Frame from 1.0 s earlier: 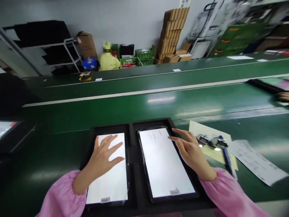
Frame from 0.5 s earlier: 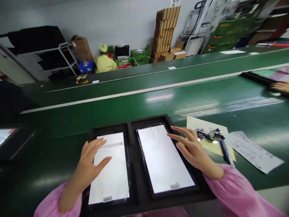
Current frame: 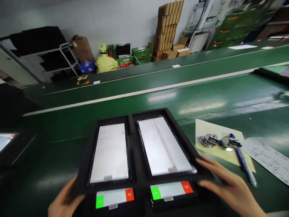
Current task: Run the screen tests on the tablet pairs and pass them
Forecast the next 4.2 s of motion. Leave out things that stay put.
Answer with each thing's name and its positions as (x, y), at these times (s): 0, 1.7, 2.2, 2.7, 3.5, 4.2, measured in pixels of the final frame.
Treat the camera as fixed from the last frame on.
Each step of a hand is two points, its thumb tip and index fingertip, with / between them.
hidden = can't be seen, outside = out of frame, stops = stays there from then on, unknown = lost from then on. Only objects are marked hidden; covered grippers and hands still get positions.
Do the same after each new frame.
clear protective screen film: hidden (171, 196) (165, 180) (159, 165) (156, 130) (154, 134)

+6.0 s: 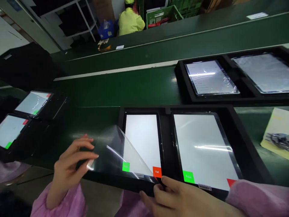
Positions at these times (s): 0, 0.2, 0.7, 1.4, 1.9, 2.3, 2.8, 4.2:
clear protective screen film: (118, 157) (126, 145) (141, 144) (147, 96) (145, 103) (142, 114) (140, 143) hidden
left hand: (89, 155)/(96, 157) (103, 132)/(108, 135) (125, 116)/(131, 110) (122, 114)/(128, 113) (122, 113)/(128, 112) (124, 113)/(129, 113) (131, 148)/(126, 123) (151, 122)/(147, 113)
right hand: outside/(152, 209) (152, 201)/(150, 192) (150, 145)/(150, 152) (160, 95)/(165, 94) (160, 102)/(161, 101) (156, 113)/(158, 113) (169, 209)/(152, 186) (175, 115)/(176, 113)

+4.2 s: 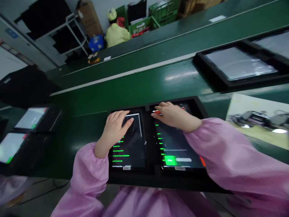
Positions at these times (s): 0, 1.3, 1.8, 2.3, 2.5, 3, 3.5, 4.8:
left hand: (130, 120)/(129, 113) (144, 115)/(138, 114) (145, 114)/(137, 114) (142, 113)/(137, 109) (121, 139)/(121, 131) (111, 174)/(115, 162) (109, 143)/(112, 136) (117, 122)/(121, 120)

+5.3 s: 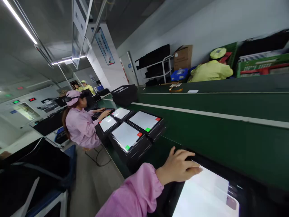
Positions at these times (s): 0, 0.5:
left hand: (200, 169)/(199, 166) (243, 207)/(238, 190)

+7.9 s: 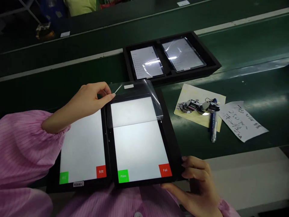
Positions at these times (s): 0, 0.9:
clear protective screen film: (135, 104) (131, 85)
left hand: (115, 96)/(111, 98) (105, 80)/(101, 82)
right hand: (165, 178)/(183, 177) (164, 167)/(175, 170)

